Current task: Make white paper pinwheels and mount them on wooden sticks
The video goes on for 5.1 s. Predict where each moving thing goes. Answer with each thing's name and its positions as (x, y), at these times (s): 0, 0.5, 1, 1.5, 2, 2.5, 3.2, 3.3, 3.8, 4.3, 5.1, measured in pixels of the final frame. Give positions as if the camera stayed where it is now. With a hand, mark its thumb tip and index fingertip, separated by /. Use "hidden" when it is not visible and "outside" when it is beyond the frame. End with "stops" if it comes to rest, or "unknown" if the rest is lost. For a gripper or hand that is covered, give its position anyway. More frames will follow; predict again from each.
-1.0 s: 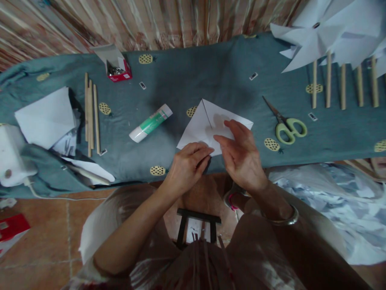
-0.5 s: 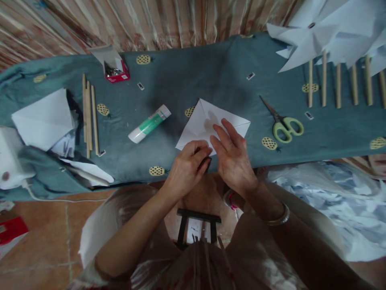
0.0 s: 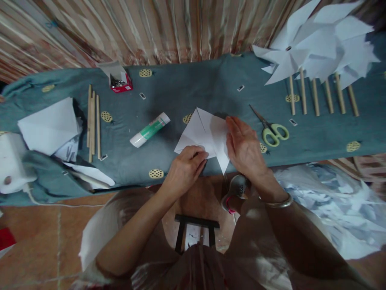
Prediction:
left hand: (204, 161)/(209, 156) (187, 152)/(197, 148) (215, 171)/(217, 164) (210, 168)/(213, 165) (210, 171)/(213, 168) (211, 171)/(217, 164) (211, 171)/(216, 165) (211, 171)/(216, 165) (211, 172)/(218, 166) (212, 174)/(220, 171) (212, 173)/(218, 168)
right hand: (229, 137)/(222, 118) (228, 136)/(228, 129) (232, 142)/(234, 132) (243, 154)/(228, 153) (223, 157)/(221, 157) (220, 153)/(219, 155) (218, 154)/(219, 155) (218, 154)/(219, 155) (218, 154)/(217, 151) (223, 155)/(222, 161) (215, 153)/(218, 155)

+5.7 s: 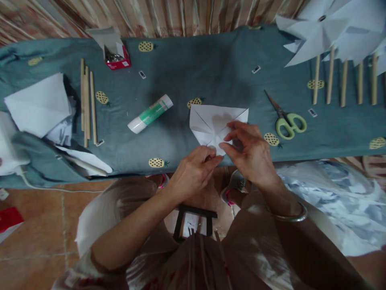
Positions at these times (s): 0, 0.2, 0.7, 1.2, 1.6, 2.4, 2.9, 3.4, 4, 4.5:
white paper pinwheel: (217, 136) (216, 136) (216, 136) (216, 136) (216, 134) (209, 127) (210, 131) (212, 132) (223, 136) (222, 137)
left hand: (217, 165)/(222, 160) (217, 165)/(222, 161) (217, 165)/(222, 161) (214, 165)/(220, 160) (214, 163)/(221, 156) (186, 138)/(196, 135) (218, 159)/(218, 154) (216, 159)/(215, 159) (220, 166)/(219, 165) (222, 167)/(226, 160)
right hand: (220, 143)/(224, 142) (221, 144)/(222, 140) (223, 147)/(212, 141) (218, 150)/(207, 140) (239, 134)/(232, 114) (236, 121)/(242, 108) (238, 133)/(239, 127) (254, 143)/(239, 134) (235, 145)/(235, 148) (232, 144)/(231, 145)

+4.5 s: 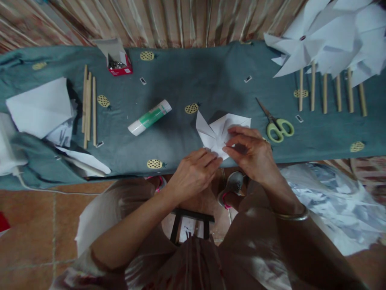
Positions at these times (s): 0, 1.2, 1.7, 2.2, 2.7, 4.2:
left hand: (217, 168)/(222, 162) (218, 171)/(220, 166) (218, 169)/(221, 164) (218, 166)/(221, 161) (198, 146)/(204, 143) (220, 167)/(220, 166)
right hand: (226, 146)/(226, 147) (229, 151)/(215, 144) (225, 155)/(213, 139) (244, 143)/(233, 124) (241, 133)/(242, 118) (242, 151)/(235, 149)

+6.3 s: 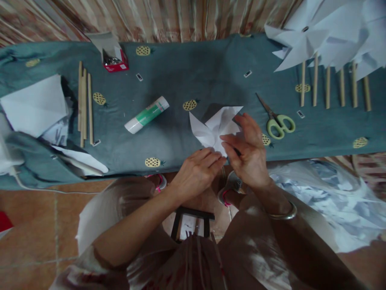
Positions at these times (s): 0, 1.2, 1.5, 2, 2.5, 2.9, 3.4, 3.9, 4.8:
left hand: (220, 168)/(224, 161) (214, 165)/(218, 160) (199, 148)/(204, 143) (194, 142)/(199, 140) (217, 155)/(222, 145) (217, 153)/(220, 147) (215, 149)/(220, 143) (213, 144)/(222, 122) (202, 136)/(210, 139)
right hand: (226, 144)/(218, 140) (226, 151)/(212, 138) (226, 152)/(213, 139) (226, 151)/(214, 140) (226, 152)/(214, 140) (224, 150)/(212, 139) (224, 151)/(213, 139) (224, 149)/(211, 138) (229, 149)/(213, 137)

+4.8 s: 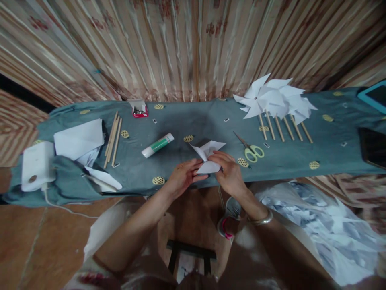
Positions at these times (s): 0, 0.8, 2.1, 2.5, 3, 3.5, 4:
white paper pinwheel: (207, 158) (200, 156) (203, 156) (203, 155) (202, 157) (200, 153) (176, 137)
left hand: (198, 159)/(204, 162) (207, 164)/(206, 160) (204, 160)/(203, 157) (203, 158)/(201, 155) (204, 161)/(202, 156) (201, 156)/(199, 154) (177, 141)/(174, 138)
right hand: (219, 170)/(207, 161) (196, 186)/(201, 158) (226, 157)/(235, 137) (213, 154)/(219, 140) (202, 159)/(208, 146) (199, 155)/(205, 148) (204, 133)/(203, 131)

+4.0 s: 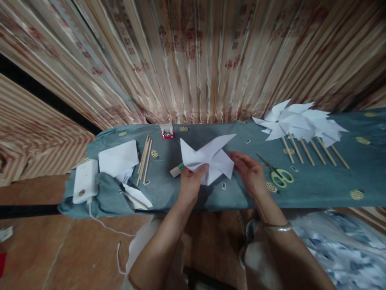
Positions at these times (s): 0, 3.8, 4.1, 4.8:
white paper pinwheel: (209, 160) (156, 155) (154, 155) (197, 160)
small metal thumbtack: hidden hidden (171, 129) (226, 175)
left hand: (210, 165)/(206, 161) (160, 156)/(153, 148) (156, 156)/(151, 149) (199, 162)/(195, 158)

